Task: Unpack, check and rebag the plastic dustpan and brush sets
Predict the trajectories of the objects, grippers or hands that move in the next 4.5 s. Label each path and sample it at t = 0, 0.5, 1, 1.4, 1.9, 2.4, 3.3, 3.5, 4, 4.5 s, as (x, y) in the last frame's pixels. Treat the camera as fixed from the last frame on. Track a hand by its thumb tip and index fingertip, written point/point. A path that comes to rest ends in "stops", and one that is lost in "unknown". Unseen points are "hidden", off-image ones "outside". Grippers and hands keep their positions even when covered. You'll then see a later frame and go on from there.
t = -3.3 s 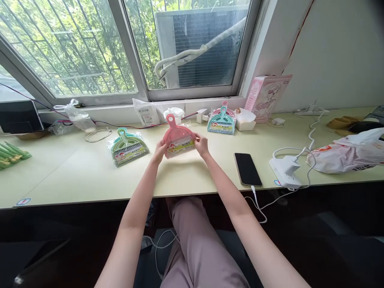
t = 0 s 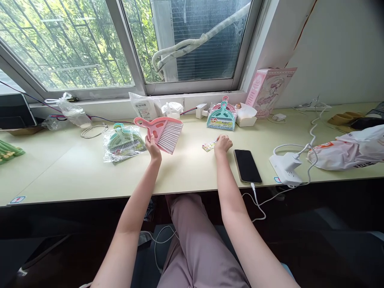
pink plastic dustpan: (163, 133) (175, 136) (176, 139) (177, 144) (165, 139) (171, 156) (178, 148) (180, 145) stops
small pink hand brush: (166, 134) (178, 136) (181, 141) (181, 143) (184, 142) (204, 150) (188, 141) (181, 146) stops
left hand: (149, 133)/(153, 132) (174, 142)/(172, 133) (173, 144)/(176, 132) (172, 138)/(174, 133) (151, 134)/(154, 134) (163, 146)/(163, 148) unknown
right hand: (223, 141)/(218, 141) (178, 139)/(179, 134) (178, 138)/(181, 139) (179, 139)/(182, 140) (183, 134)/(184, 138) (206, 142)/(205, 143) (192, 133)/(195, 133) (186, 135)/(188, 137) (185, 137)/(186, 131) (185, 138)/(186, 136)

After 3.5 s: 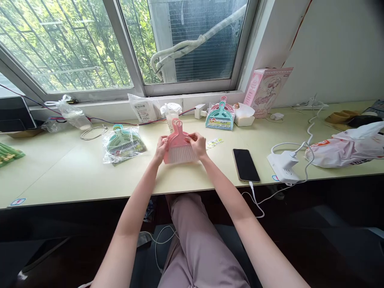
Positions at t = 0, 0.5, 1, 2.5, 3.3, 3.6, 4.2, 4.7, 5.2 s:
pink plastic dustpan: (179, 146) (180, 146) (181, 148) (168, 142) (175, 139) (178, 138) (174, 136) (174, 137) (173, 140)
small pink hand brush: (180, 146) (181, 146) (181, 148) (168, 143) (175, 141) (178, 139) (174, 136) (174, 137) (173, 140)
colorful paper label card: (214, 143) (214, 143) (214, 143) (211, 147) (193, 137) (183, 146) (178, 143) stops
clear plastic bag: (122, 145) (122, 145) (122, 145) (122, 145) (122, 145) (122, 145) (122, 145) (121, 146) (127, 134)
left hand: (169, 138)/(168, 139) (175, 140)/(175, 137) (175, 141)/(176, 137) (165, 140)/(161, 137) (174, 141)/(169, 134) (176, 143)/(173, 134) (173, 144)/(167, 132) (133, 148)/(129, 146) (139, 137)/(141, 137)
right hand: (185, 136)/(187, 137) (184, 137)/(185, 132) (184, 138)/(185, 136) (213, 141)/(213, 135) (189, 135)/(194, 135) (188, 139)/(191, 144) (181, 140)/(181, 140) stops

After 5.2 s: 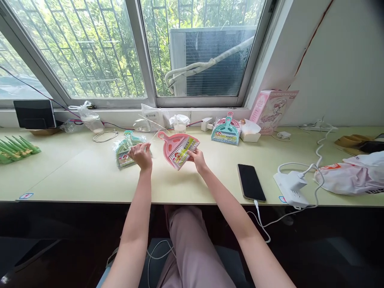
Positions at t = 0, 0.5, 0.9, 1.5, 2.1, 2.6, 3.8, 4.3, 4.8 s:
pink plastic dustpan: (179, 149) (182, 146) (180, 145) (184, 143) (185, 143) (191, 141) (189, 142) stops
small pink hand brush: (179, 149) (182, 146) (180, 145) (184, 142) (185, 143) (191, 140) (189, 141) stops
colorful paper label card: (185, 154) (186, 151) (184, 151) (188, 150) (187, 153) (195, 149) (192, 149) (191, 150) (189, 148)
clear plastic bag: (138, 140) (165, 139) (171, 139) (181, 138) (184, 140) (189, 138) (188, 144) stops
left hand: (148, 144)/(150, 143) (174, 150)/(174, 145) unknown
right hand: (186, 150)/(187, 150) (186, 149)/(188, 149) (187, 149)/(188, 150) (190, 150)/(192, 148) (197, 146)/(198, 147) (198, 147)/(200, 145) (195, 149)/(199, 146) stops

